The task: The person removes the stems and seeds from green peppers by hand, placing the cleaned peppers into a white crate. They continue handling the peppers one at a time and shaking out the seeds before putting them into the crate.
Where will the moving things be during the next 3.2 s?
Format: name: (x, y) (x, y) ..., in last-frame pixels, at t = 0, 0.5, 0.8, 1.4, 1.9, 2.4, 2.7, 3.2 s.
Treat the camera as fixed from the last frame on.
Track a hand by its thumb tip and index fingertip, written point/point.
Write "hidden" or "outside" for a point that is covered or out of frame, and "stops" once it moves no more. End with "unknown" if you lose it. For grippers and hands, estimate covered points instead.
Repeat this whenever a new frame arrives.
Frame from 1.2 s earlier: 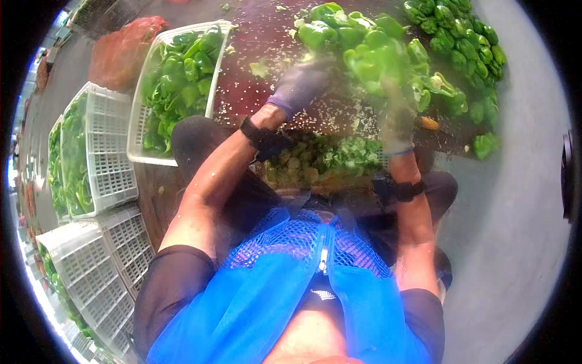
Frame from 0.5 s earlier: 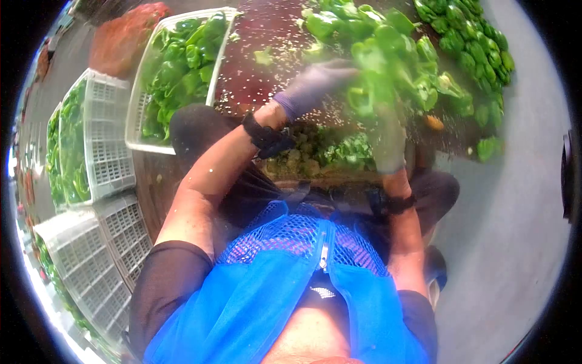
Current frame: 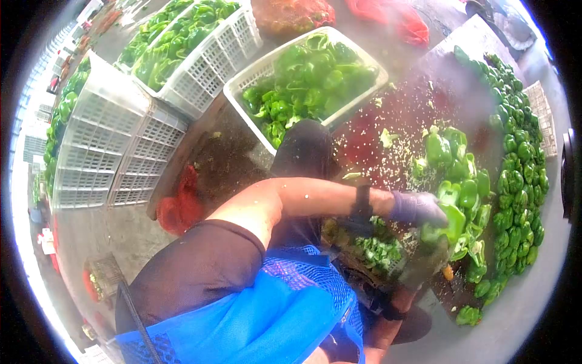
handful of cleaned green peppers: (446, 218) (359, 69) hidden hidden hidden hidden hidden hidden
white plastic crate of cleaned peppers: (306, 88) (306, 88) (312, 87) (312, 94) (309, 95) (310, 94) (311, 96) (315, 103)
left hand: (441, 226)/(440, 226) (349, 78)/(352, 71) (309, 35)/(304, 32) (324, 36)/(317, 32) (327, 46)/(320, 36) (308, 40)/(309, 39) (314, 41)/(312, 41) (318, 47)/(318, 47)
right hand: (439, 240)/(445, 228) (425, 213)/(426, 202) (419, 212)/(415, 205) (414, 201)/(414, 192) (412, 197)/(410, 194) stops

